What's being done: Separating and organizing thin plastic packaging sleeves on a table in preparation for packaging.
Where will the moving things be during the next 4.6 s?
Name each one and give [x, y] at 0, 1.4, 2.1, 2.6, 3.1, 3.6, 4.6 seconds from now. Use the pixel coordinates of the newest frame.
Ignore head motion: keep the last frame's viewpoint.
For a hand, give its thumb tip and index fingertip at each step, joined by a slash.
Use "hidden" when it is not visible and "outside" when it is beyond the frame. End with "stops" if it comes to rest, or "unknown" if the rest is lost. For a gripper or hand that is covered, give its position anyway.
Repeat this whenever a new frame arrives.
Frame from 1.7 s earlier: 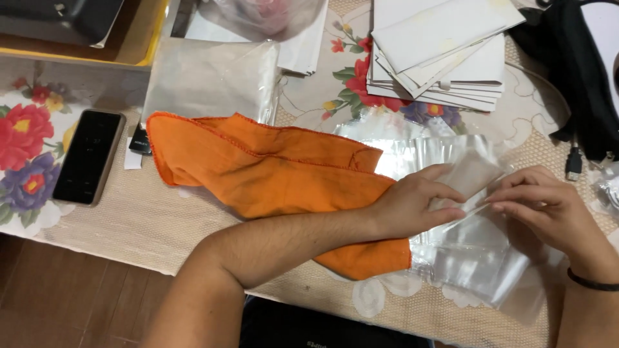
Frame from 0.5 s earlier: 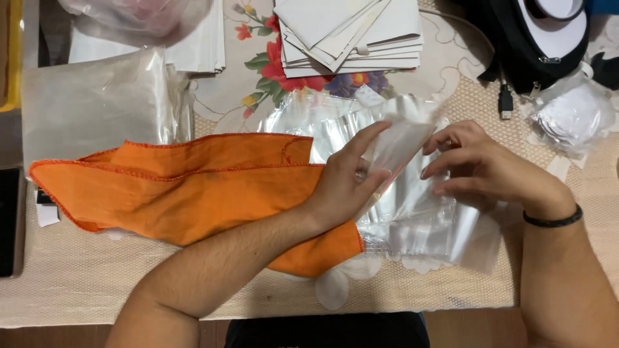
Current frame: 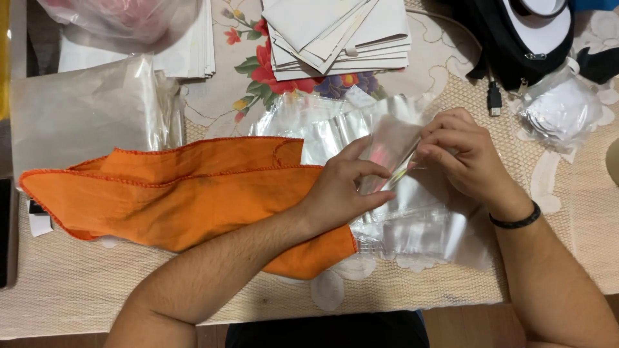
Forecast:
left hand: [392, 199]/[391, 178] [389, 193]/[387, 180] [388, 185]/[383, 179] [373, 176]/[395, 164] [382, 184]/[380, 178] [375, 175]/[394, 156] [383, 183]/[383, 180]
right hand: [418, 149]/[416, 151] [413, 150]/[415, 155] [414, 166]/[420, 148] [420, 185]/[414, 177] [436, 149]/[422, 132] [425, 185]/[415, 176] [418, 148]/[417, 152]

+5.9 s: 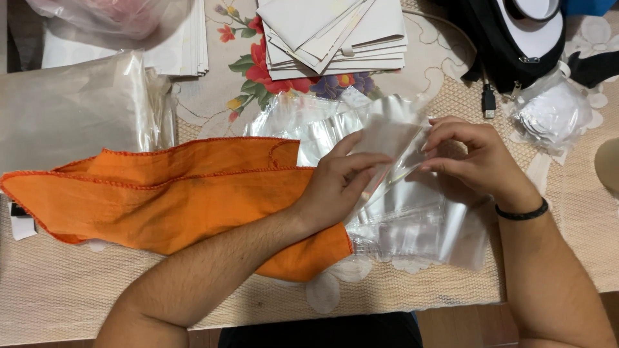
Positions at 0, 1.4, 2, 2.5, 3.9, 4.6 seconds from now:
left hand: [370, 172]/[389, 159] [383, 189]/[375, 193] [374, 184]/[390, 183] [379, 186]/[383, 186] [385, 185]/[385, 179] [369, 167]/[378, 124]
right hand: [423, 170]/[425, 151] [436, 172]/[437, 145] [426, 176]/[417, 168] [433, 151]/[414, 149] [413, 149]/[416, 142] [433, 169]/[431, 159]

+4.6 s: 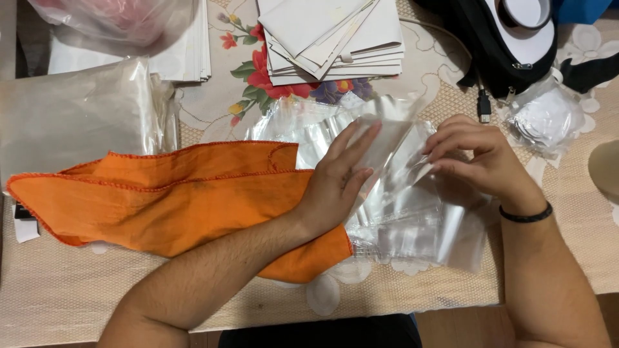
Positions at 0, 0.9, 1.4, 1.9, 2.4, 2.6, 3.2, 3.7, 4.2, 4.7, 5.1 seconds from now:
left hand: [367, 169]/[376, 127] [374, 174]/[378, 128] [389, 197]/[384, 180] [374, 180]/[394, 169] [383, 187]/[380, 189] [369, 172]/[378, 137] [379, 191]/[386, 156] [371, 188]/[381, 175] [375, 177]/[379, 148] [389, 192]/[386, 163] [369, 179]/[381, 136]
right hand: [430, 172]/[428, 161] [427, 204]/[412, 181] [414, 155]/[412, 156] [422, 200]/[410, 183] [422, 156]/[415, 141] [432, 200]/[412, 175] [409, 156]/[404, 144] [409, 193]/[406, 185] [395, 142]/[397, 131] [409, 176]/[408, 171] [399, 144]/[401, 133]

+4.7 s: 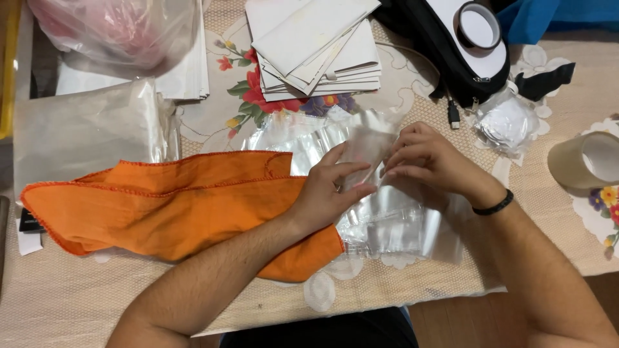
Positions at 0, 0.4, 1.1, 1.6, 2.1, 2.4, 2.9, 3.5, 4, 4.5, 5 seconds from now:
left hand: [373, 188]/[370, 163] [356, 178]/[364, 139] [377, 204]/[369, 179] [360, 173]/[359, 171] [365, 179]/[358, 176] [355, 170]/[351, 168] [344, 174]/[354, 132] [358, 175]/[363, 173] [355, 170]/[350, 165] [360, 183]/[370, 175] [364, 180]/[359, 174]
right hand: [391, 176]/[390, 171] [380, 147]/[381, 137] [378, 159]/[380, 157] [383, 164]/[385, 151] [392, 163]/[397, 157] [401, 172]/[406, 164] [387, 157]/[392, 151] [385, 154]/[391, 149] [405, 170]/[408, 166] [386, 153]/[386, 147] [394, 166]/[400, 148]

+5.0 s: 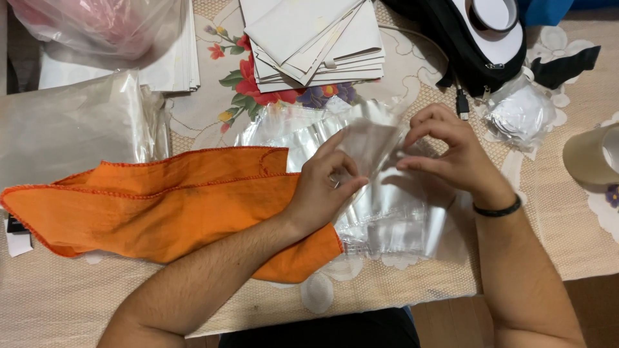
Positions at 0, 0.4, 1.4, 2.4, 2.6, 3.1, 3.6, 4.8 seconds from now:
stack of clear plastic sleeves: [366, 155] [368, 155] [367, 154] [365, 156] [366, 155] [370, 152] [371, 154] [372, 171]
left hand: [364, 178]/[359, 171] [364, 178]/[371, 172] [359, 168]/[356, 170] [371, 193]/[367, 183] [365, 183]/[361, 181] [360, 181]/[341, 122] [377, 209]/[389, 167] [281, 240]/[298, 178]
right hand: [397, 163]/[403, 144] [404, 187]/[398, 183] [410, 199]/[395, 174] [386, 153]/[386, 155] [403, 134]/[398, 131] [419, 144]/[391, 166] [414, 88]/[418, 111] [432, 156]/[441, 156]

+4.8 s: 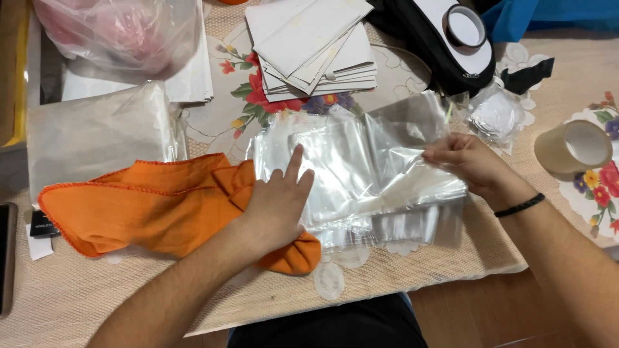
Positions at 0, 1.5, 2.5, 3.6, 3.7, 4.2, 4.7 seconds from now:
stack of clear plastic sleeves: [372, 166] [345, 124] [346, 171] [296, 168] [309, 171] [310, 166] [308, 164]
left hand: [294, 231]/[307, 175] [251, 108]/[322, 105] [295, 168]/[293, 160] [288, 163]/[293, 145] [283, 164]/[284, 150] [274, 166]/[246, 130] [272, 165]/[238, 122]
right hand: [423, 153]/[431, 153] [476, 80]/[468, 65] [429, 139]/[417, 144] [304, 95]/[294, 133] [329, 109]/[327, 135] [340, 137]/[346, 127] [322, 143]/[325, 127]

